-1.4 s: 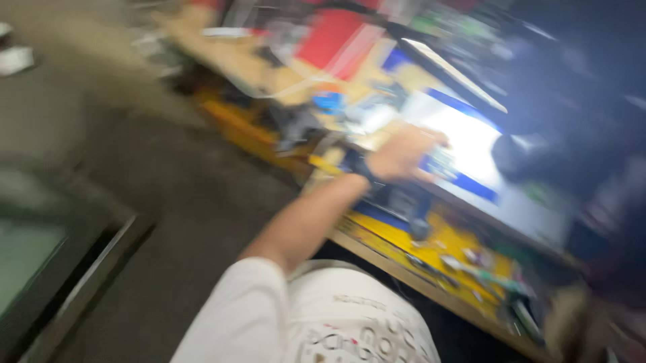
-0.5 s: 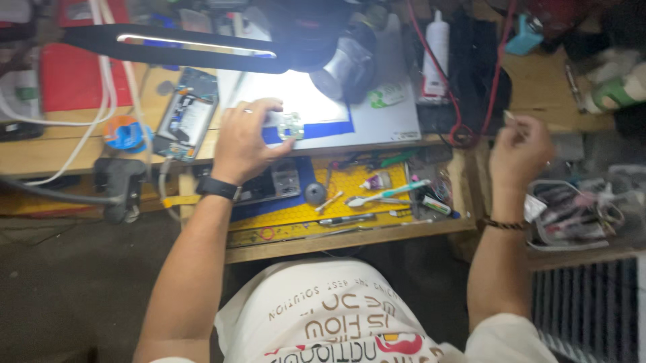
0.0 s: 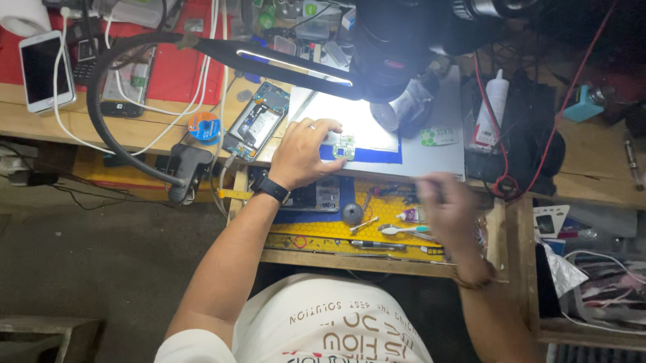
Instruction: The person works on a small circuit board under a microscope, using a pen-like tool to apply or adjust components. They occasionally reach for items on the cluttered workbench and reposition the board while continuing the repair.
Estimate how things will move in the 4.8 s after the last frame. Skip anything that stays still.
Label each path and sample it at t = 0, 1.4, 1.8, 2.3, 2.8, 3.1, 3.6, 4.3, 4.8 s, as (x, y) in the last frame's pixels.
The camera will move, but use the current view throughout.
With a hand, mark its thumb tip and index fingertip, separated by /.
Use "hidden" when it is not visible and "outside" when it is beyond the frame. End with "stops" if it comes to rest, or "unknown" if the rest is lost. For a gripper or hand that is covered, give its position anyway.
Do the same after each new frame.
right hand: (428, 184)/(428, 181) (356, 147)/(355, 145) (356, 147)/(355, 144) (354, 146)/(352, 143) (353, 146)/(352, 143) (354, 145)/(352, 141) (353, 146)/(351, 142) (355, 147)/(354, 142) (357, 150)/(353, 143)

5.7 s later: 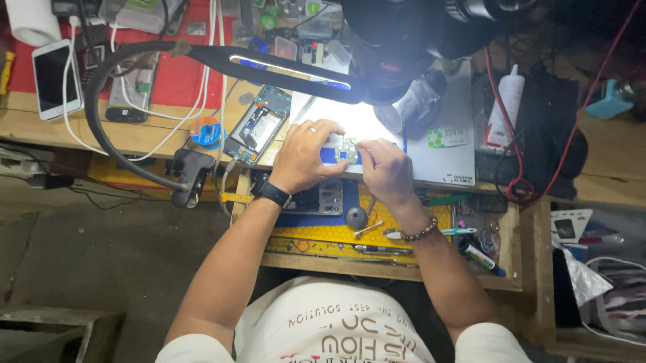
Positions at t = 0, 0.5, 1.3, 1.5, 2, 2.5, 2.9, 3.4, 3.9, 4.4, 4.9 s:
small green circuit board: (346, 150) (346, 153) (346, 151) (346, 151) (344, 153) (346, 153) (347, 154) (348, 150) (347, 152) (337, 156) (340, 117)
thin cotton swab tool: (358, 147) (358, 151) (357, 147) (356, 146) (357, 149) (358, 148) (360, 149) (375, 146) (380, 150) stops
left hand: (345, 166)/(341, 135) (346, 166)/(342, 137) (346, 166)/(340, 136) (347, 165)/(340, 137) (346, 165)/(341, 137) (346, 166)/(340, 137) (345, 166)/(340, 137) (354, 165)/(336, 137) (360, 162)/(336, 142) (339, 167)/(328, 142) (332, 132)/(337, 107)
right hand: (363, 150)/(360, 147) (363, 151)/(360, 148) (363, 151)/(359, 147) (363, 151)/(359, 147) (364, 150)/(359, 146) (363, 152)/(358, 147) (366, 150)/(361, 147) (372, 146)/(371, 141) (374, 146)/(373, 140) stops

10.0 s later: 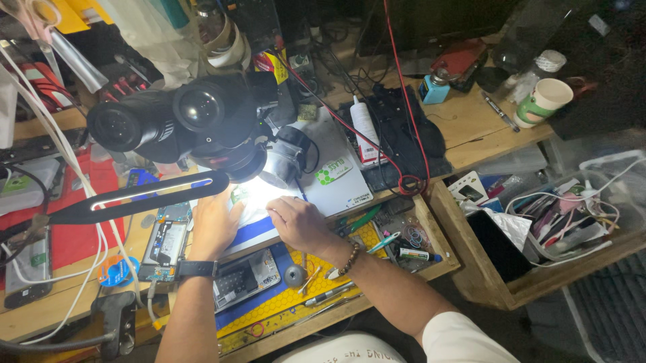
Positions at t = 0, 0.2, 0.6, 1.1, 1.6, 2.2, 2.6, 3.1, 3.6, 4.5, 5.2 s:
left hand: (244, 205)/(234, 184) (244, 204)/(232, 186) (243, 204)/(228, 185) (237, 198)/(227, 199) (237, 199)/(229, 187) (237, 197)/(229, 190) (237, 197)/(231, 186) (237, 196)/(229, 190) (237, 197)/(228, 188) (237, 199)/(226, 185) (237, 199)/(228, 190)

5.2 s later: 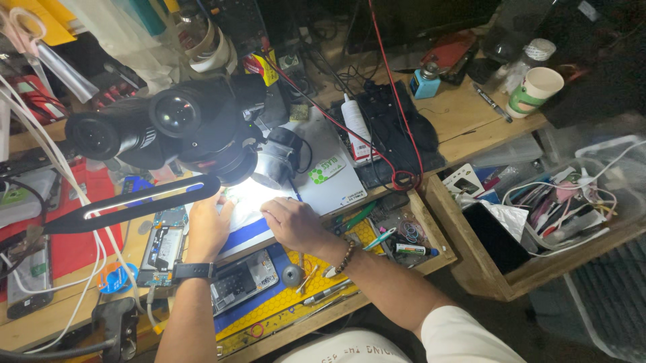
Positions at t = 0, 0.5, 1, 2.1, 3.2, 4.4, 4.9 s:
small green circuit board: (229, 193) (225, 205) (220, 220) (228, 235) stops
thin cotton swab tool: (268, 213) (264, 209) (259, 206) (245, 228) (247, 226) (235, 238) (234, 235)
left hand: (233, 201)/(224, 193) (231, 199)/(225, 189) (210, 231)/(205, 222) (234, 249)/(221, 244) (228, 255)/(213, 243) (231, 252)/(223, 248) (231, 252)/(223, 249)
right hand: (264, 213)/(263, 210) (265, 211)/(263, 206) (255, 208)/(254, 205) (245, 229)/(244, 226) (245, 229)/(246, 225) (241, 239)/(238, 237) (239, 238)/(237, 235)

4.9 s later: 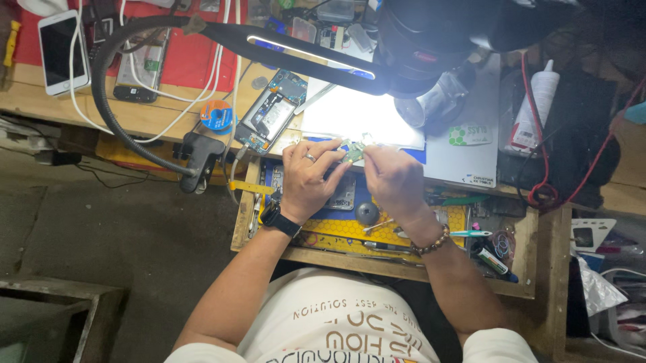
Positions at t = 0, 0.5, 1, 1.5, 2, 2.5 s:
right hand: (364, 156)/(364, 152) (372, 150)/(372, 148) (364, 156)/(365, 152) (364, 157)/(364, 154) (363, 157)/(363, 156) (437, 153)/(439, 149)

